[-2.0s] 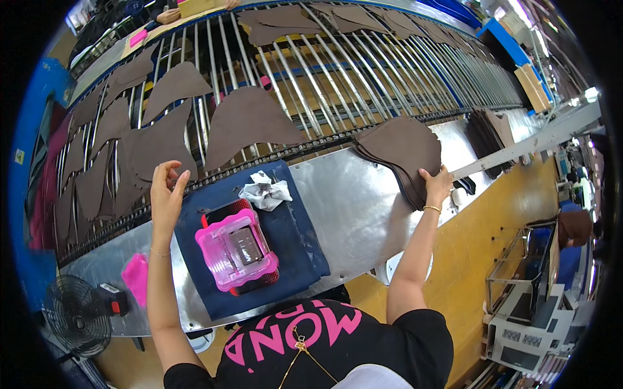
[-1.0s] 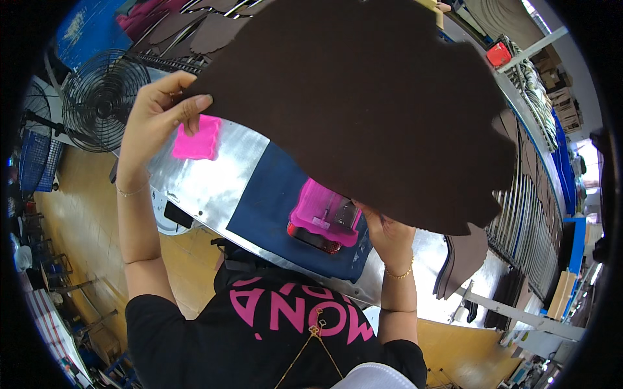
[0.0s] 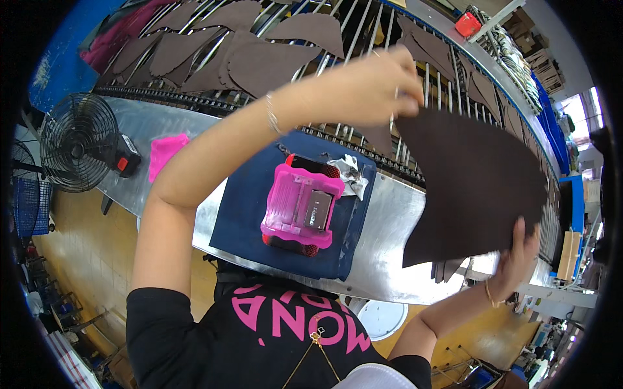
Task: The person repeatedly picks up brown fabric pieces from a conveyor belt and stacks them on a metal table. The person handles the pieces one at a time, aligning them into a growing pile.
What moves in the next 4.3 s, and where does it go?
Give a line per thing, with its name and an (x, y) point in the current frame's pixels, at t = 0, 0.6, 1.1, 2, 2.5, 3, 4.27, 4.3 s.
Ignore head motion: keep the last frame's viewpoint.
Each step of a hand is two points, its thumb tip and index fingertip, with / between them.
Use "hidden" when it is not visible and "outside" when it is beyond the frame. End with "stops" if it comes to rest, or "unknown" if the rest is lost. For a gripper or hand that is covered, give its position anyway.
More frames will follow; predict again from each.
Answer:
brown fabric piece: (472, 185) (343, 94) (338, 93) stops
brown fabric piece: (456, 230) (456, 230) (459, 224) (462, 227) (464, 229) (402, 98) (479, 210) (482, 202)
left hand: (413, 110)/(415, 103) (209, 91)/(211, 81) (231, 109)/(233, 96) (240, 121)/(245, 108) (244, 130)/(248, 117) (275, 122)/(281, 108) (433, 194)/(420, 166) (462, 173)/(436, 149)
right hand: (521, 218)/(525, 207) (380, 119)/(381, 114) (460, 242)/(473, 250) (452, 254)/(460, 264) (459, 255)/(468, 257) (437, 183)/(450, 168) (496, 273)/(492, 270) (499, 270)/(494, 267)

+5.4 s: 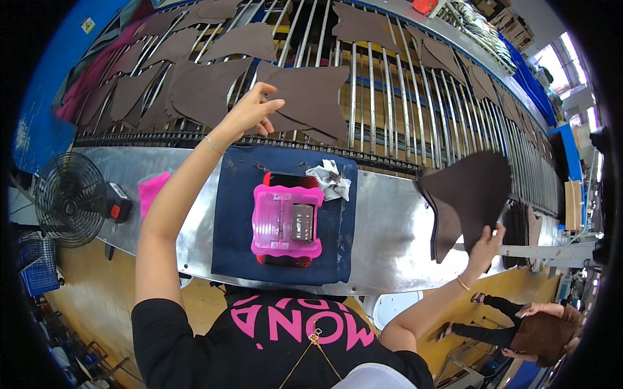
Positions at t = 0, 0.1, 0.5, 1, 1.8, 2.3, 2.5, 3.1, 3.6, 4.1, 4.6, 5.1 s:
brown fabric piece: (474, 193) (488, 177) (331, 110) (275, 159) (465, 205) (322, 77) (292, 79) (280, 91) (278, 90) (279, 90) (276, 89) (247, 81)
brown fabric piece: hidden hidden hidden hidden hidden (450, 202) (450, 202) (450, 202) (451, 200) (452, 202) (456, 203) (451, 143)
left hand: (283, 102)/(273, 92) (298, 104)/(293, 90) (165, 113)/(175, 99) (158, 189)/(162, 185) (413, 204)/(449, 145) (293, 109)/(294, 104) (273, 104)/(272, 101) (261, 109)/(254, 117) (245, 102)/(243, 107) (250, 99)/(249, 103) (248, 99)/(244, 103) (316, 145)/(320, 111)
right hand: (487, 225)/(496, 224) (503, 224)/(510, 218) (384, 203)/(404, 183) (334, 215)/(332, 205) (519, 260)/(522, 253) (478, 209)/(491, 205) (452, 234)/(465, 238) (451, 231)/(461, 235) (453, 229)/(461, 235) (454, 233)/(460, 239) (465, 231)/(471, 234) (484, 200)/(485, 192)

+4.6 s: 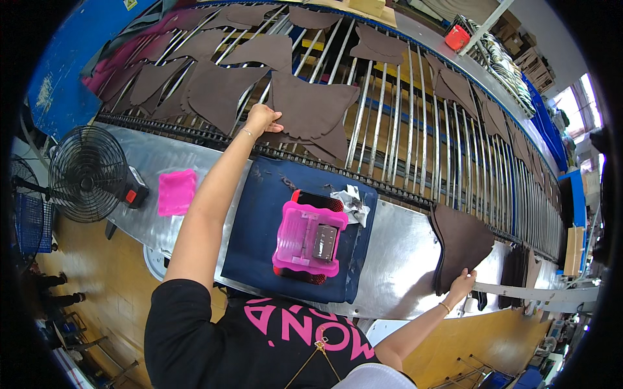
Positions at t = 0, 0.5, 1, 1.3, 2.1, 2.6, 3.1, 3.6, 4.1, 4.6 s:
brown fabric piece: (309, 107) (281, 99) stops
brown fabric piece: (462, 241) (469, 186) (428, 162) (362, 118) (388, 271) (434, 109) (330, 50) (327, 64) (316, 60) (316, 60)
left hand: (280, 111)/(275, 114) (352, 173)/(358, 141) (326, 161)/(326, 156) (183, 141)/(184, 116) (295, 227)/(302, 221) (319, 151)/(316, 128) (183, 196)/(176, 185) (189, 203)/(179, 190) (195, 203)/(184, 188) (227, 177)/(222, 159)
right hand: (466, 268)/(471, 272) (490, 241)/(492, 234) (437, 242)/(453, 210) (368, 229)/(374, 226) (403, 274)/(403, 270) (470, 181)/(471, 167) (364, 71)/(362, 67) (361, 83)/(361, 75) (358, 83)/(367, 69) (454, 251)/(471, 257)

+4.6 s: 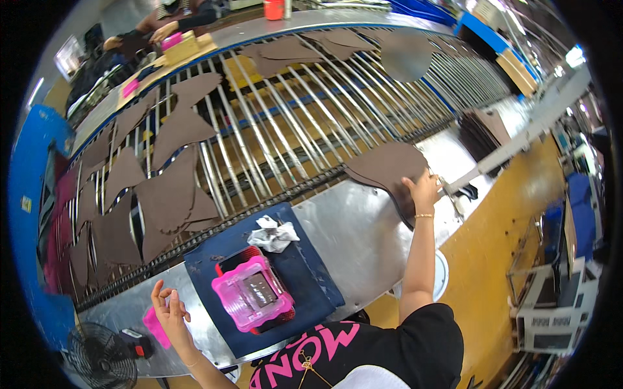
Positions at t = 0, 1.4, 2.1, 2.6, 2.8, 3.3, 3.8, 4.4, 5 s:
brown fabric piece: (391, 168) (381, 126) (206, 231) (349, 257) (349, 184) (244, 157) (232, 166) stops
brown fabric piece: hidden hidden (381, 204) (381, 204) (381, 204) (381, 204) (393, 177) (394, 178) (398, 179)
left hand: (173, 291)/(162, 280) (180, 253)/(169, 232) (140, 331)/(139, 325) (253, 296)/(251, 291) (265, 270)/(255, 259) (164, 294)/(148, 282) (168, 282)/(154, 267) (180, 282)/(162, 264) (182, 277)/(165, 258)
right hand: (405, 181)/(426, 172) (424, 169)/(420, 165) (278, 278)/(268, 275) (399, 234)/(396, 227) (421, 185)/(416, 174) (288, 156)/(288, 150) (413, 196)/(436, 192) (417, 197)/(433, 195) (423, 189)/(433, 185)

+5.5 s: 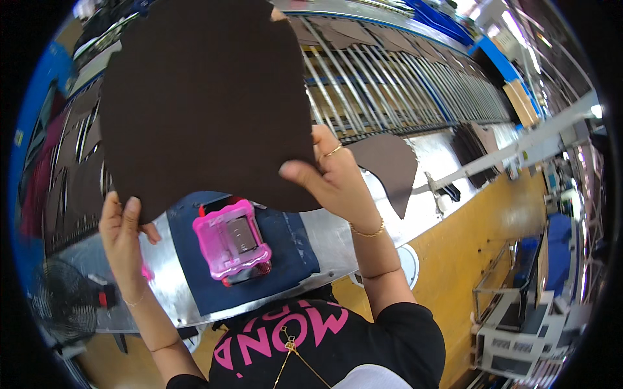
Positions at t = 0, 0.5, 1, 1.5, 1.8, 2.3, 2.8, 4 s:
brown fabric piece: (204, 112) (176, 211) (222, 250) (259, 184) (161, 114) (182, 135) (138, 171) (138, 171)
brown fabric piece: (389, 165) (389, 165) (389, 165) (389, 165) (389, 165) (389, 165) (388, 162) (141, 204)
left hand: (134, 198)/(138, 187) (97, 270)/(96, 263) (208, 237)/(206, 230) (266, 150)/(260, 150) (129, 126)/(110, 109) (119, 223)/(102, 212) (134, 208)/(120, 193) (112, 259)/(113, 255)
right hand: (286, 167)/(294, 140) (243, 228)/(226, 218) (340, 219)/(337, 215) (442, 143)/(450, 120) (307, 102)/(308, 107) (234, 141)/(234, 138) (395, 192)/(419, 188) (256, 220)/(248, 210)

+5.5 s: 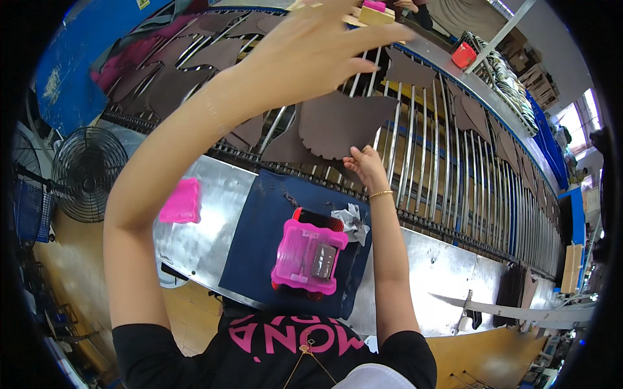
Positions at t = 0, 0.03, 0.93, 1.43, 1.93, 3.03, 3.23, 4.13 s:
brown fabric piece: (341, 124) (337, 122) (380, 140) (404, 152) stops
thick stack of brown fabric pieces: (515, 292) (515, 292) (515, 292) (515, 292) (514, 293) (512, 272) (514, 271) (512, 275)
brown fabric piece: hidden hidden hidden hidden hidden (483, 283) (487, 285) (502, 348)
left hand: (371, 59)/(410, 24) (352, 61)/(390, 25) (428, 196)/(449, 191) (467, 262)/(474, 262) (461, 249)/(470, 249) (495, 229)/(484, 243) (503, 229)/(492, 249) (506, 250)/(500, 261)
right hand: (354, 145)/(353, 145) (352, 145)/(350, 146) (462, 301)/(458, 301) (495, 279)/(495, 282) (499, 272)/(500, 272) (487, 272)/(487, 269) (494, 279)/(493, 277) (538, 350)/(541, 351)

